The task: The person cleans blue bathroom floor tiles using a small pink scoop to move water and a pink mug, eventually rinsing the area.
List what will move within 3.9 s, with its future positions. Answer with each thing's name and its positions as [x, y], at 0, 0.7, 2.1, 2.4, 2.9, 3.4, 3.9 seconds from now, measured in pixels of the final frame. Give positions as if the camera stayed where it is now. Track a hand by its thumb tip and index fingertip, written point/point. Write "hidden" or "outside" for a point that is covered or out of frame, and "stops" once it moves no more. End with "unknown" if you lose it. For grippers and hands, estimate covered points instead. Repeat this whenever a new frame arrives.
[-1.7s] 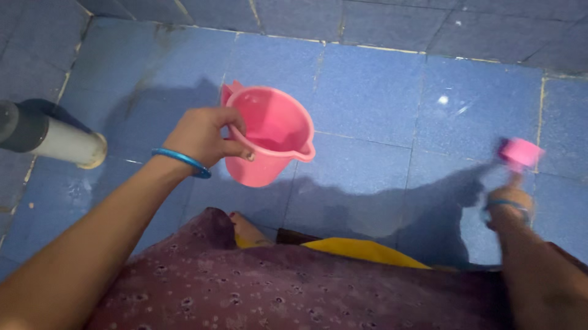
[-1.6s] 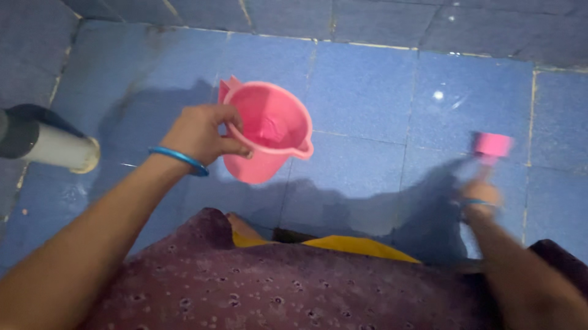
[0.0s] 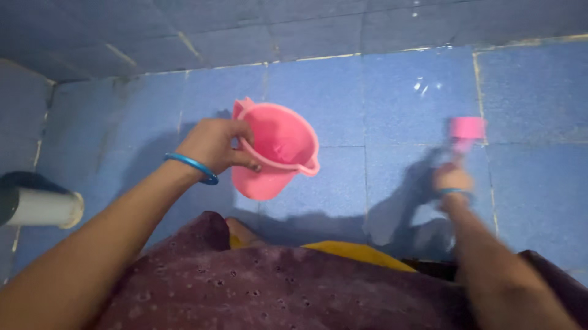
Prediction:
pink plastic mug: [273, 149] [409, 122] [381, 59] [424, 30] [417, 30] [433, 38] [418, 61]
small pink scrub brush: [466, 134] [429, 127] [383, 87] outside [456, 93] [383, 132] outside
left hand: [256, 169]/[249, 144] [382, 135]/[382, 109] [355, 76]/[354, 52] [396, 53]/[398, 27] [384, 53]/[388, 24] [396, 58]/[401, 30] [378, 74]/[387, 47]
right hand: [439, 165]/[445, 169] [427, 164]/[428, 144] [389, 124]/[389, 107] [586, 142]/outside [447, 136]/[448, 140] [381, 145]/[387, 137] [566, 242]/[583, 252]

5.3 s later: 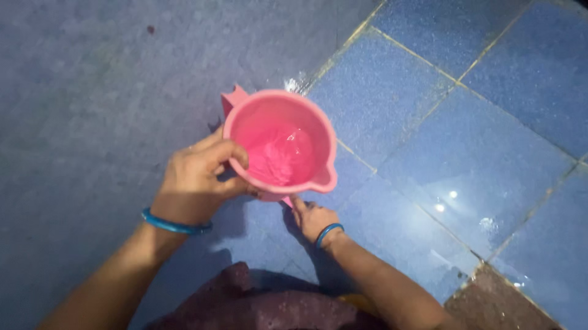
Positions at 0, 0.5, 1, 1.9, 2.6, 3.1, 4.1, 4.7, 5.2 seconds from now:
pink plastic mug: [279, 144] [232, 223] [296, 259] [306, 302] [349, 296] [376, 272] [350, 323] [318, 274] [334, 273]
small pink scrub brush: [288, 202] [430, 179] [454, 213] [552, 226] [586, 246] [407, 211] [501, 246] [570, 212] [305, 185]
left hand: [256, 184]/[243, 157] [206, 260]/[190, 231] [272, 282]/[247, 238] [284, 324]/[278, 289] [314, 323]/[312, 283] [338, 302]/[343, 262] outside/[321, 302] [285, 308]/[277, 270] [324, 281]/[314, 249]
right hand: [304, 205]/[307, 200] [429, 218]/[438, 211] [463, 250]/[456, 259] [534, 257]/[536, 256] [547, 274]/[562, 273] [411, 260]/[417, 255] [475, 275]/[484, 276] [527, 236]/[535, 235] [328, 239]/[336, 224]

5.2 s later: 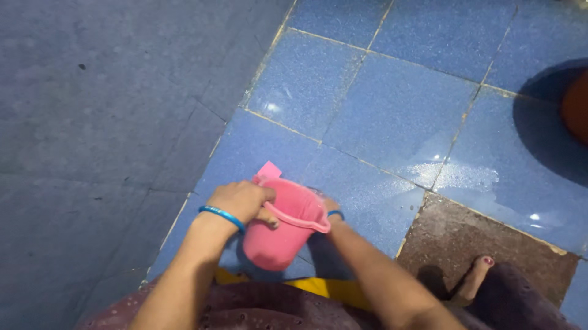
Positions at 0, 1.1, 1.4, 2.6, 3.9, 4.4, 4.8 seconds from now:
pink plastic mug: [284, 220] [246, 171] [240, 169] [237, 157] [227, 144] [225, 142] [221, 147]
small pink scrub brush: [269, 171] [430, 129] [312, 158] [458, 49] [387, 54] [260, 92] [298, 90]
left hand: [275, 227]/[265, 207] [238, 203]/[217, 180] [234, 199]/[213, 176] [232, 191]/[212, 170] [224, 167]/[205, 150] [217, 171]/[199, 154] [213, 175]/[197, 158]
right hand: [301, 212]/[307, 199] [421, 167]/[422, 187] [327, 204]/[328, 182] [458, 76]/[459, 95] [381, 92]/[387, 98] [293, 110]/[296, 113] unknown

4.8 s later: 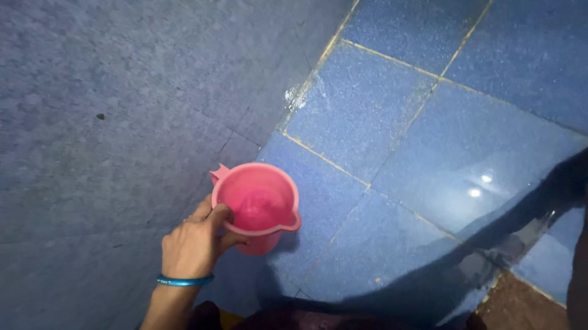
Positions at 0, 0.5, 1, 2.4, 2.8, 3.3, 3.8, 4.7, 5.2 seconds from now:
pink plastic mug: [256, 204] [273, 203] [268, 241] [289, 230] [293, 247] [262, 225] [243, 212] [266, 221] [294, 236]
small pink scrub brush: [347, 120] [410, 125] [483, 130] [587, 101] [317, 157] [512, 93] [280, 151] [315, 210] [474, 202]
left hand: [245, 240]/[227, 217] [266, 240]/[242, 213] [261, 271]/[239, 243] [279, 261]/[254, 236] [295, 257]/[269, 233] [258, 252]/[232, 231] [236, 247]/[213, 230] [273, 250]/[237, 224] [302, 265]/[276, 233]

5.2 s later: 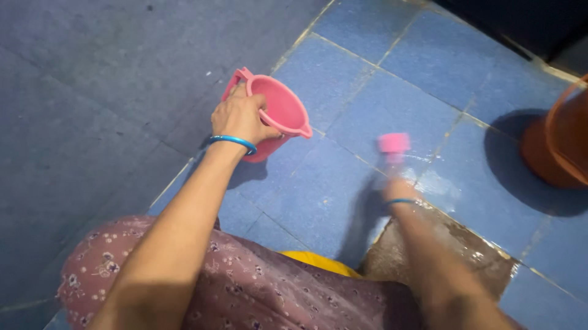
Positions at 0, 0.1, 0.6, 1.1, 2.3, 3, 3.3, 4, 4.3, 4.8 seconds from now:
pink plastic mug: [275, 113] [285, 113] [324, 108] [307, 117] [302, 123] [298, 125] [299, 130] [283, 135] [305, 131] [304, 99]
small pink scrub brush: [394, 148] [324, 160] [474, 159] [357, 157] [294, 188] [307, 201] [409, 189] [392, 152] [319, 136] [443, 114]
left hand: [278, 136]/[262, 110] [292, 138]/[280, 110] [325, 138]/[310, 112] [310, 140]/[291, 114] [303, 146]/[284, 118] [298, 147]/[280, 118] [299, 150]/[283, 123] [293, 158]/[275, 127] [311, 146]/[296, 120] [306, 122]/[291, 99]
right hand: [388, 183]/[392, 182] [339, 194]/[340, 184] [450, 183]/[459, 181] [372, 197]/[374, 199] [319, 216]/[320, 209] [340, 232]/[337, 219] [401, 226]/[405, 222] [388, 195]/[395, 182] [335, 167]/[332, 152] [423, 145]/[423, 156]

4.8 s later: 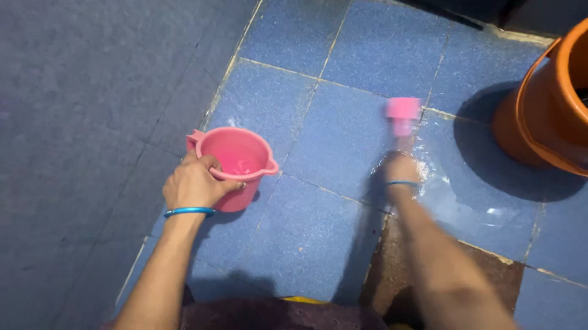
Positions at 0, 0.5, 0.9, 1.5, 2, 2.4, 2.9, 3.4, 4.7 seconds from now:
pink plastic mug: [233, 163] [211, 167] [174, 168] [203, 162] [193, 160] [189, 179] [180, 199] [210, 188] [170, 191]
small pink scrub brush: [402, 115] [429, 88] [218, 122] [329, 95] [397, 97] [257, 176] [439, 133] [320, 173] [298, 159]
left hand: [244, 189]/[219, 167] [216, 195]/[192, 179] [186, 193]/[159, 182] [220, 186]/[197, 168] [209, 188]/[179, 173] [204, 203]/[172, 189] [195, 222]/[165, 204] [215, 221]/[186, 202] [182, 217]/[150, 206]
right hand: [391, 154]/[395, 164] [406, 124]/[424, 116] [247, 138]/[248, 135] [338, 138]/[341, 121] [392, 133]/[400, 138] [288, 208]/[286, 200] [419, 169]/[432, 163] [341, 215]/[345, 193] [331, 196]/[326, 181]

